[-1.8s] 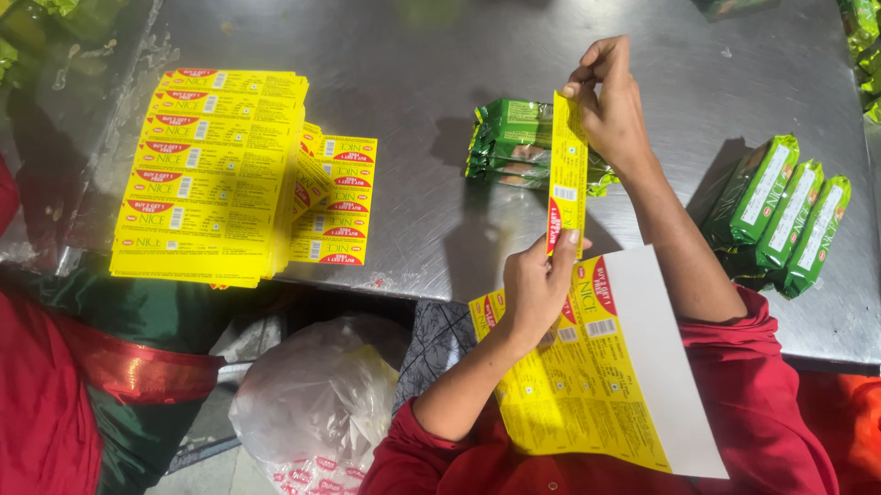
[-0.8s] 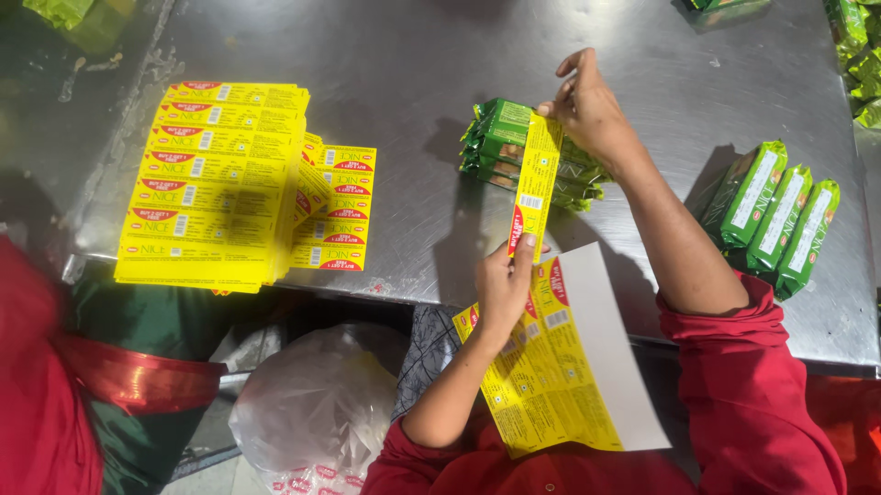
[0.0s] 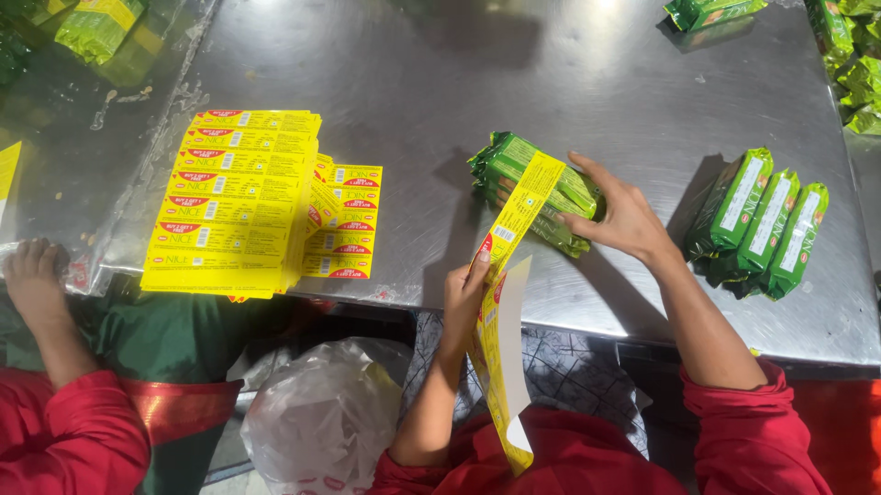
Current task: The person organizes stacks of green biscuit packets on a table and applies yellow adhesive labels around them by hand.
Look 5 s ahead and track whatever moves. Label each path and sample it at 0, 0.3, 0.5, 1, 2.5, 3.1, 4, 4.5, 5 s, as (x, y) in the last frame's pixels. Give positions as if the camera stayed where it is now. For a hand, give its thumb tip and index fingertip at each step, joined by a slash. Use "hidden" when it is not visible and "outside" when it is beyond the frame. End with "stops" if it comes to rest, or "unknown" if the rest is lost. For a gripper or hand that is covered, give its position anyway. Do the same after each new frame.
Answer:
yellow label sheet with white backing: (504, 360) (525, 359) (519, 361) (485, 380) (447, 319) (450, 309) (441, 312) stops
yellow label strip: (519, 213) (527, 222) (528, 220) (546, 224) (488, 148) hidden hidden hidden hidden
bundle of three green biscuit packets: (537, 193) (532, 220) (527, 220) (544, 218) (488, 151) hidden hidden hidden hidden
bundle of three green biscuit packets: (761, 223) (761, 223) (761, 223) (761, 223) (761, 223) (761, 223) (559, 159) (485, 123) (492, 150)
left hand: (482, 254)/(502, 278) (494, 256)/(497, 269) (487, 255)/(492, 273) (501, 269)/(512, 265) (416, 246)/(412, 260) (410, 240)/(407, 250) (397, 239)/(394, 247) (396, 239)/(393, 251) (396, 239)/(392, 244)
right hand: (565, 222)/(576, 158) (570, 235)/(578, 178) (575, 236)/(585, 186) (618, 216)/(590, 197) (458, 212)/(480, 162) (494, 162)/(500, 130) (554, 122)/(567, 76) (533, 160)/(582, 76) (510, 187)/(555, 125)

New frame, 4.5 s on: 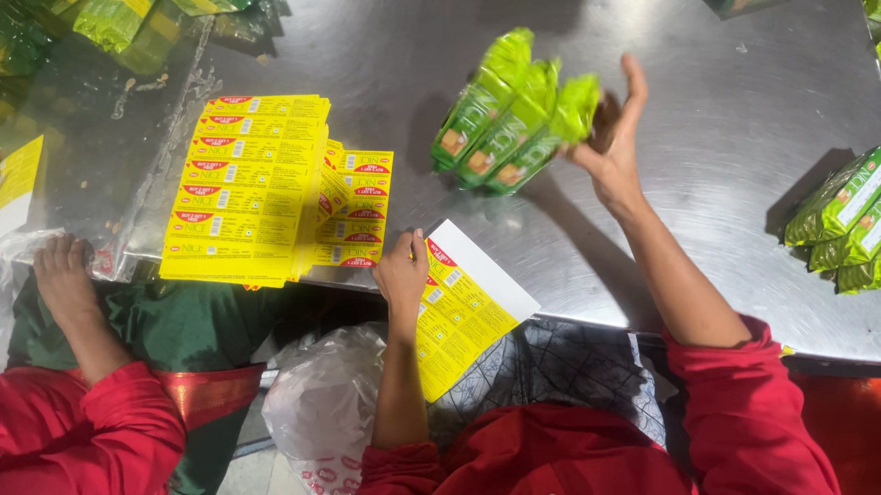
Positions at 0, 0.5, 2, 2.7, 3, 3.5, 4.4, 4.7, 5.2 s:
yellow label sheet with white backing: (465, 307) (462, 306) (463, 302) (464, 304) (464, 302) (502, 332) (498, 346) (499, 344) (489, 359)
bundle of three green biscuit packets: (512, 117) (518, 146) (504, 100) stops
bundle of three green biscuit packets: (840, 220) (840, 220) (719, 201) (557, 204) (511, 163) stops
left hand: (418, 233)/(415, 245) (418, 232)/(414, 237) (420, 227)/(417, 240) (419, 230)/(415, 239) (419, 233)/(415, 245) (476, 251)/(476, 252) (523, 276)/(516, 287) (528, 277)/(519, 282) (507, 303)/(506, 304)
right hand: (561, 155)/(618, 64) (536, 181)/(587, 118) (662, 230)/(673, 157) (557, 237)/(552, 168) (508, 178)/(493, 136) (505, 286)/(510, 243) (530, 294)/(537, 283) (533, 296)/(535, 292) (524, 316)/(524, 313)

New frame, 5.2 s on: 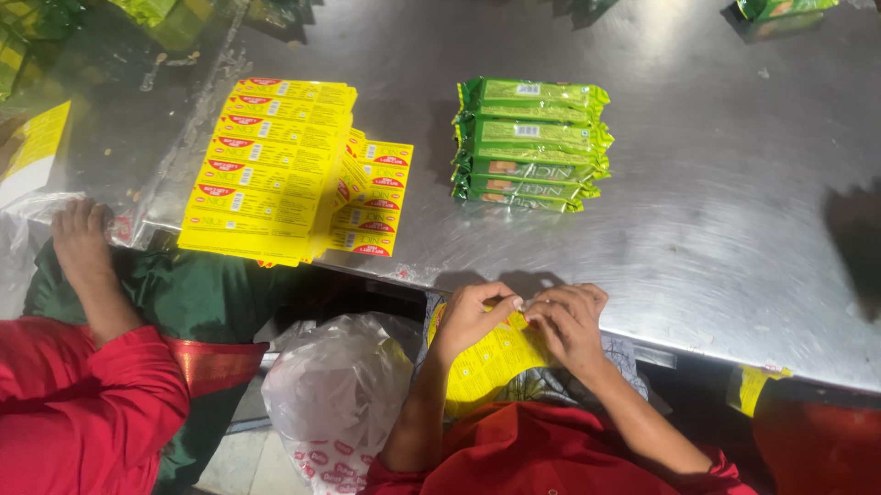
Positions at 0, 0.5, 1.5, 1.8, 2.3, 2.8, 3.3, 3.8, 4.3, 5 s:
yellow label sheet with white backing: (493, 355) (477, 351) (486, 291) (483, 278) (471, 394) (501, 392) (548, 385) (542, 379) (538, 368) (531, 337)
bundle of three green biscuit packets: (529, 162) (529, 162) (529, 162) (529, 162) (529, 162) (529, 162) (529, 162) (529, 162) (526, 165) (522, 190)
yellow label strip: hidden (512, 301) (529, 290) (574, 307) (604, 287) (548, 246) (537, 195) (526, 200) stops
left hand: (516, 301)/(515, 302) (497, 292)/(495, 293) (454, 252)/(459, 252) (426, 243)/(432, 241) (508, 302)/(513, 298) (523, 299)/(538, 302) (544, 252)/(562, 247) (529, 256)/(546, 253) (514, 257)/(533, 260) (497, 244)/(492, 273)
right hand: (532, 316)/(532, 312) (511, 332)/(513, 327) (550, 297)/(556, 295) (636, 314)/(646, 318) (553, 292)/(534, 283) (583, 188)/(577, 176) (540, 116)/(559, 87) (549, 116)/(555, 97) (560, 191)/(584, 124) (567, 203)/(586, 163)

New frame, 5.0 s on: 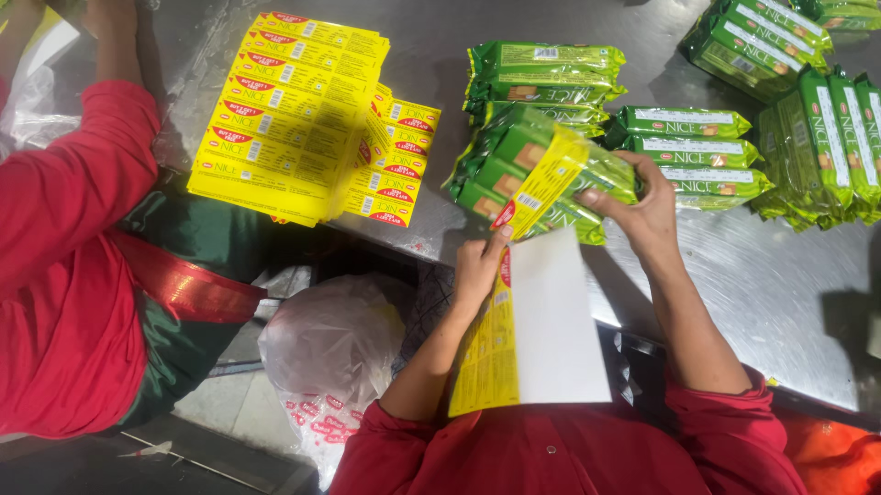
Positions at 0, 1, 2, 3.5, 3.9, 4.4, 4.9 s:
yellow label sheet with white backing: (530, 327) (487, 280) (544, 273) (415, 394) (455, 382) (518, 319) (516, 249)
bundle of three green biscuit packets: (544, 179) (490, 180) (490, 180) (505, 204) (561, 217) stops
yellow label strip: (541, 186) (566, 209) stops
yellow label strip: hidden hidden (508, 268) (476, 243) (473, 253) (494, 156) (486, 101)
left hand: (506, 231)/(497, 260) (468, 220)/(459, 202) (507, 241)/(510, 245) (427, 300)/(431, 292) (455, 278)/(457, 287) (455, 224)/(463, 244) (452, 166)/(466, 186)
right hand: (588, 197)/(610, 158) (522, 253)/(528, 203) (514, 266)/(516, 259) (480, 229)/(456, 191) (516, 214)/(499, 210) (550, 90)/(545, 94) (533, 33)/(541, 44)

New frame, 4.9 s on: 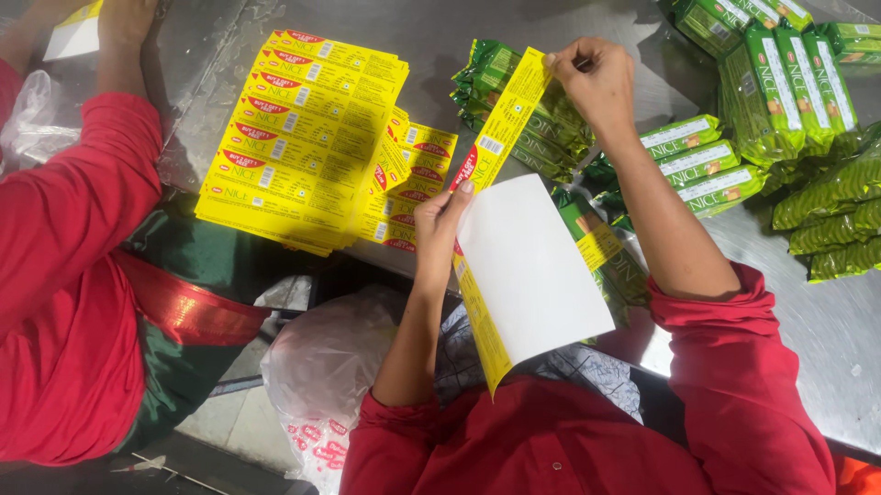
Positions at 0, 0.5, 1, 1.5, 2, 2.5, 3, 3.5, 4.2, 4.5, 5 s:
yellow label sheet with white backing: (527, 275) (520, 267) (516, 279) (516, 269) (528, 260) (480, 332) (504, 376) (480, 422) (570, 454) (506, 429) (451, 351)
bundle of three green biscuit packets: (526, 110) (526, 110) (513, 116) (507, 125) (496, 109) (541, 171) (559, 228) (584, 257) (628, 275) (594, 285) (576, 270)
bundle of three green biscuit packets: (602, 254) (602, 254) (602, 254) (602, 254) (602, 254) (602, 254) (602, 254) (587, 272) (574, 288) (571, 307) (562, 291)
yellow label strip: (501, 124) (498, 118) (490, 141) (495, 138) (508, 110) (546, 162) (553, 225) (564, 250) (622, 266) (576, 274) (569, 257)
left hand: (465, 188)/(478, 208) (464, 175)/(474, 192) (463, 196)/(475, 210) (464, 196)/(475, 199) (468, 188)/(467, 205) (497, 214)/(493, 183) (516, 279)/(521, 257) (496, 319)/(485, 333) (600, 356)/(609, 348) (552, 342)/(550, 339) (450, 256)/(447, 261)
right hand: (551, 57)/(559, 67) (541, 65)/(559, 64) (521, 106)/(527, 68) (528, 146)/(548, 80) (547, 138)/(558, 67) (612, 168)/(593, 135) (614, 232)/(604, 202) (528, 329)/(524, 252) (686, 284)/(678, 251) (657, 283)/(665, 247) (549, 332)/(625, 319)

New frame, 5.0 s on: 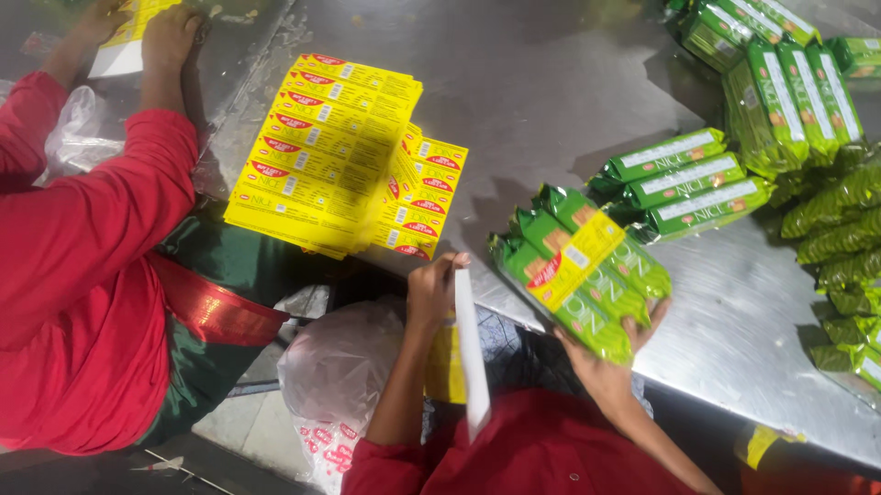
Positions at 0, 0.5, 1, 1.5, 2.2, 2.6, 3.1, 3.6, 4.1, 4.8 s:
yellow label sheet with white backing: (461, 351) (481, 312) (487, 318) (477, 317) (479, 310) (489, 318) (491, 312) (487, 300) (483, 287) (479, 284)
bundle of three green biscuit packets: (581, 268) (436, 16) hidden hidden hidden hidden hidden hidden hidden hidden
bundle of three green biscuit packets: (567, 289) (427, 56) hidden hidden hidden hidden hidden hidden hidden hidden
yellow label strip: (575, 258) (417, 3) hidden hidden hidden hidden hidden hidden hidden hidden
bundle of three green biscuit packets: (681, 186) (681, 186) (681, 186) (681, 186) (681, 186) (681, 186) (681, 186) (507, 127) (586, 116) (572, 95)
tall stack of green biscuit packets: (791, 110) (791, 110) (791, 110) (791, 110) outside (763, 91) outside outside stops
left hand: (460, 259)/(457, 264) (451, 241)/(444, 259) (448, 244)/(443, 263) (452, 243)/(445, 252) (464, 232)/(457, 247) (471, 236)/(463, 249) (470, 232)/(464, 246) (461, 226)/(457, 231) (460, 213)/(453, 233) (451, 209)/(444, 229)
right hand: (557, 332)/(630, 317) (458, 107)/(470, 34) (463, 173)/(459, 143) (759, 242)/(748, 223) outside (827, 82)/(783, 89) (517, 2)/outside (513, 183)/(515, 148) (600, 133)/(604, 109) (572, 128)/(606, 69)

